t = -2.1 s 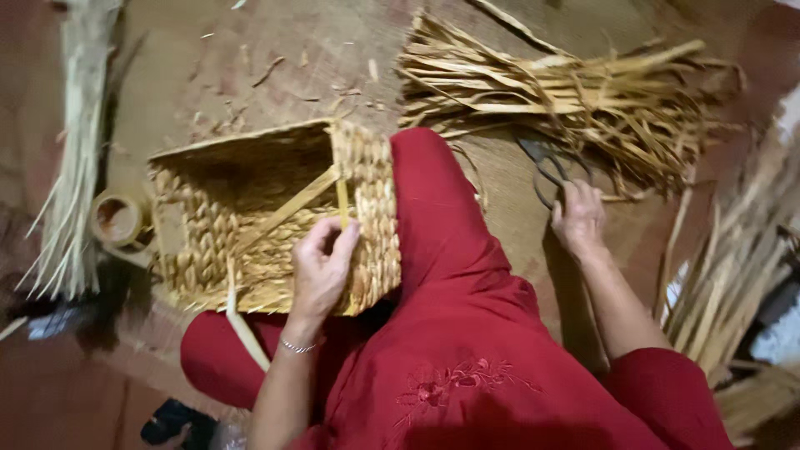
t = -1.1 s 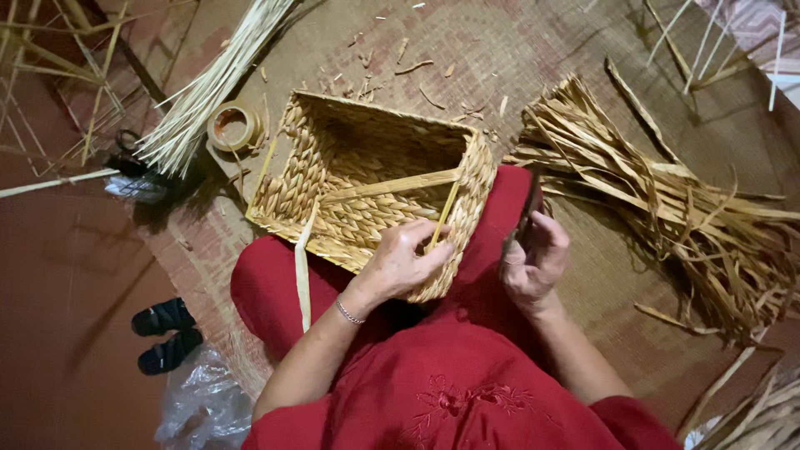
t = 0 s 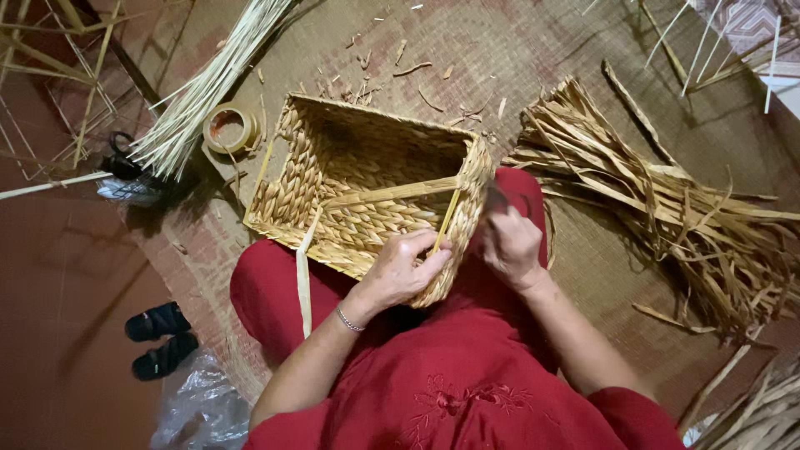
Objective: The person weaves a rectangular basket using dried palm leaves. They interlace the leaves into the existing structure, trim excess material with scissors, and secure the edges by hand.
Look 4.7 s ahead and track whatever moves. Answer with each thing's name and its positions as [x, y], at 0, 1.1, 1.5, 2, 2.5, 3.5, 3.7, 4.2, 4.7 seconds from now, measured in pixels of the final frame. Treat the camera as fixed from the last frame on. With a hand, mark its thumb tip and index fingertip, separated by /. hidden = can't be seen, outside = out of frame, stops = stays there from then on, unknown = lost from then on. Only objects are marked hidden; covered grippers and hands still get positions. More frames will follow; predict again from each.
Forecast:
black scissors: [495, 204] [581, 285] stops
long dried leaf strip: [335, 202] [334, 200] [356, 215] [349, 255] [458, 259] [418, 283] [425, 225] [384, 194] [492, 260]
left hand: [446, 252]/[447, 244] [430, 198]/[438, 163] [453, 202]/[450, 182] [450, 209]/[447, 189] [454, 213]/[448, 188] [415, 194]/[423, 199] [419, 220]/[418, 216] [326, 163]/[343, 174] [453, 244]/[445, 214]
right hand: [479, 220]/[484, 219] [540, 246]/[536, 240] [464, 222]/[456, 205] [475, 224]/[472, 235] [502, 232]/[491, 248] [468, 268]/[449, 274] [460, 228]/[445, 216] [477, 227]/[470, 233] [507, 283]/[514, 287]

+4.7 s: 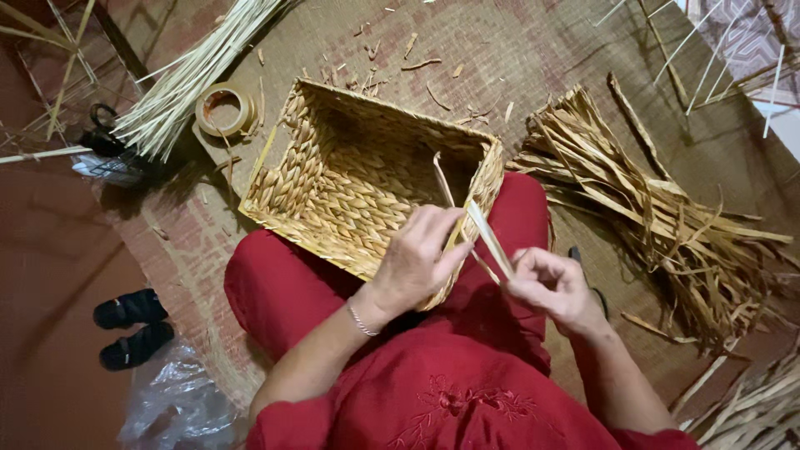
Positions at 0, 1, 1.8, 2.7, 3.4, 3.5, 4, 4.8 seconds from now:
long dried leaf strip: [498, 260] [417, 249] [487, 247] [455, 329] [420, 242] [410, 230] [471, 242] [493, 294]
left hand: [463, 242]/[458, 211] [373, 223]/[379, 214] [479, 205]/[465, 203] [469, 261]/[463, 235] [405, 214]/[401, 210] [381, 193]/[385, 189] [392, 167]/[386, 175] [466, 149]/[468, 157]
right hand: [512, 284]/[518, 288] [452, 222]/[434, 217] [492, 263]/[505, 271] [474, 407]/[464, 367] [467, 226]/[452, 229] [471, 227]/[460, 232] [486, 265]/[498, 274] [581, 308]/[601, 300]

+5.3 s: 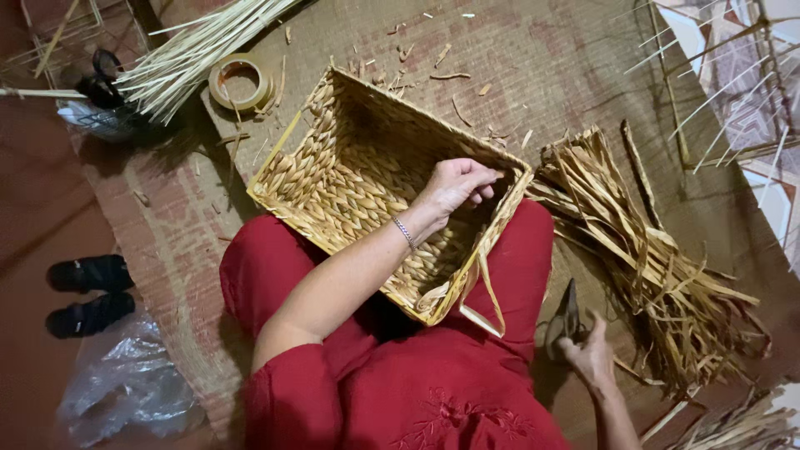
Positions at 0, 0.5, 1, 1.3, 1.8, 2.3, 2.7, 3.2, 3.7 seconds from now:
black scissors: [570, 318] [556, 210] [521, 164] [522, 168] [621, 220] [555, 337] [556, 327] stops
long dried leaf strip: [496, 310] [496, 310] [496, 310] [496, 310] [496, 310] [512, 315] [523, 323] [525, 305] [516, 336]
left hand: [496, 174]/[491, 182] [490, 176]/[485, 183] [490, 178]/[484, 184] [483, 178]/[482, 187] [473, 223]/[465, 224] [493, 245]/[493, 251] [490, 237]/[489, 239] [482, 250]/[485, 238] [490, 263]/[499, 237]
right hand: [563, 338]/[592, 315] [575, 246]/[573, 189] [555, 174]/[532, 160] [535, 195]/[539, 184] [619, 243]/[627, 208] [548, 339]/[567, 328] [550, 284]/[536, 274] [525, 284]/[517, 282] [539, 354]/[533, 362]

